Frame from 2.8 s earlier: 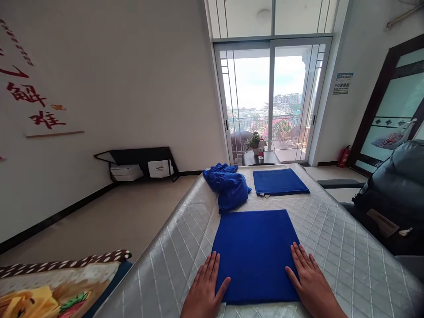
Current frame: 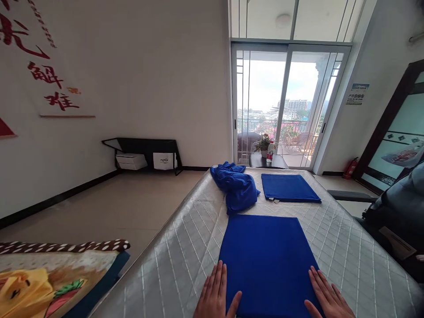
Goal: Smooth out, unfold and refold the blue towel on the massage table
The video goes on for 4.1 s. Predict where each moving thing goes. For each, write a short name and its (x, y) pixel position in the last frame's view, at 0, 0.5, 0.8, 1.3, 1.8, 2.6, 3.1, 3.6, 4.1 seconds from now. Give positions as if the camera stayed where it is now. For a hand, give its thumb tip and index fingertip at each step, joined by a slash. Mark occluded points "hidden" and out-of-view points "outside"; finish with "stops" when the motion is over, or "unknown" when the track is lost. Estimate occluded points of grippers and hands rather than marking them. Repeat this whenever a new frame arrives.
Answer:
left hand: (235, 294)/(227, 265) (235, 291)/(227, 264) (245, 293)/(237, 264) (306, 271)/(300, 247) (251, 251)/(243, 233) (242, 250)/(234, 233) (246, 246)/(238, 229) (309, 250)/(301, 230) (254, 230)/(243, 219)

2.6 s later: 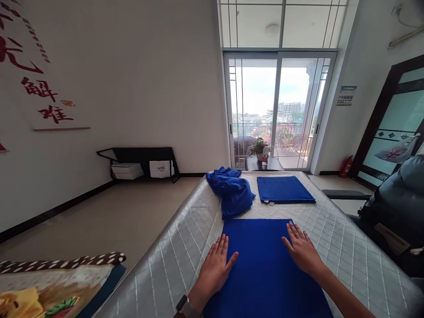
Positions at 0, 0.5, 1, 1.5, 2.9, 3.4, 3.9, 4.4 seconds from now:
left hand: (237, 255)/(229, 238) (241, 250)/(233, 234) (302, 250)/(295, 231) (249, 233)/(238, 223) (243, 231)/(232, 221) (296, 231)/(293, 221) (257, 229)/(251, 219) (239, 228)/(232, 218)
right hand: (285, 241)/(289, 227) (284, 241)/(289, 228) (292, 246)/(288, 231) (287, 241)/(289, 228) (283, 231)/(286, 220) (289, 236)/(284, 222) (283, 231)/(286, 220) (282, 231)/(285, 219)

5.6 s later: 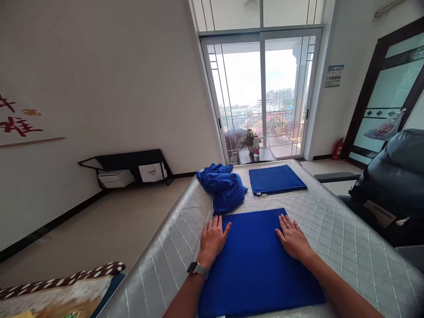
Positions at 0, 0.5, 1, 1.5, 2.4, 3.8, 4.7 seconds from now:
left hand: (230, 224)/(223, 216) (288, 228)/(283, 216) (248, 224)/(242, 215) (233, 226)/(224, 217) stops
right hand: (277, 230)/(280, 217) (282, 233)/(279, 219) (279, 230)/(281, 217) (277, 230)/(280, 217) (274, 221)/(278, 210) (274, 221)/(278, 209) (275, 233)/(279, 219)

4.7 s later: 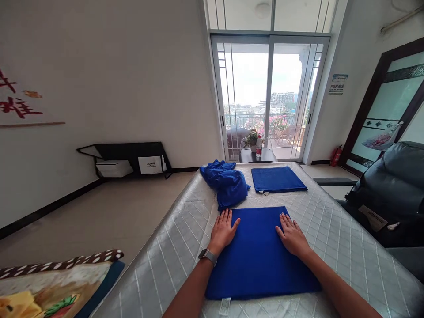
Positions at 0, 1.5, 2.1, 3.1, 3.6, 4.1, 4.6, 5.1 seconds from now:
left hand: (239, 221)/(231, 211) (237, 230)/(228, 219) (237, 231)/(227, 220) (290, 243)/(283, 225) (246, 242)/(236, 227) (238, 243)/(227, 229) (236, 244)/(227, 229) (287, 261)/(282, 237)
right hand: (277, 228)/(280, 216) (278, 227)/(281, 215) (280, 232)/(283, 219) (283, 239)/(285, 224) unknown

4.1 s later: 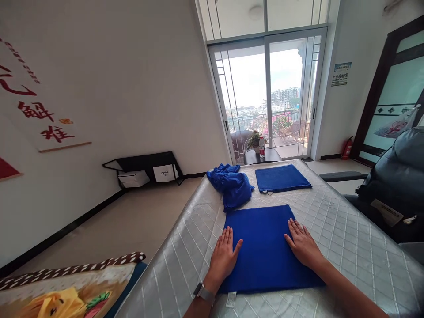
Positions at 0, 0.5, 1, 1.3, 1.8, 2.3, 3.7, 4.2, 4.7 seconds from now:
left hand: (242, 242)/(232, 229) (241, 243)/(232, 229) (288, 258)/(284, 235) (285, 254)/(280, 234) (240, 272)/(231, 249) (241, 271)/(230, 249) (238, 298)/(235, 274) (235, 296)/(234, 273) (236, 293)/(226, 274)
right hand: (286, 236)/(289, 222) (290, 258)/(292, 239) (291, 259)/(293, 241) (291, 259)/(293, 241) (291, 259)/(293, 240) (295, 271)/(296, 250) (297, 272)/(296, 251) (296, 273)/(295, 253) (283, 234)/(283, 221)

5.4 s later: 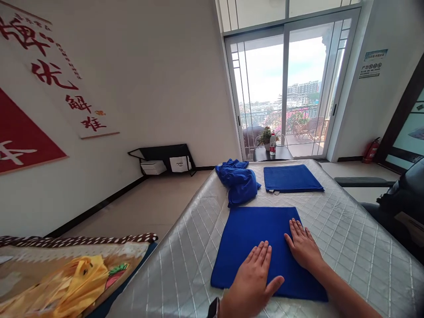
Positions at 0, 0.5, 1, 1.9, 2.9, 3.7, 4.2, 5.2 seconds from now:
left hand: (276, 280)/(273, 247) (269, 242)/(264, 224) (240, 234)/(233, 220) (240, 234)/(232, 220) (288, 231)/(281, 217) (247, 218)/(238, 209) (246, 218)/(238, 209) (251, 217)/(242, 208)
right hand: (287, 236)/(290, 222) (287, 236)/(290, 222) (287, 236)/(290, 222) (284, 226)/(288, 214) (287, 226)/(290, 214) (286, 225)/(290, 213) (283, 218)/(288, 208) (284, 217)/(289, 207)

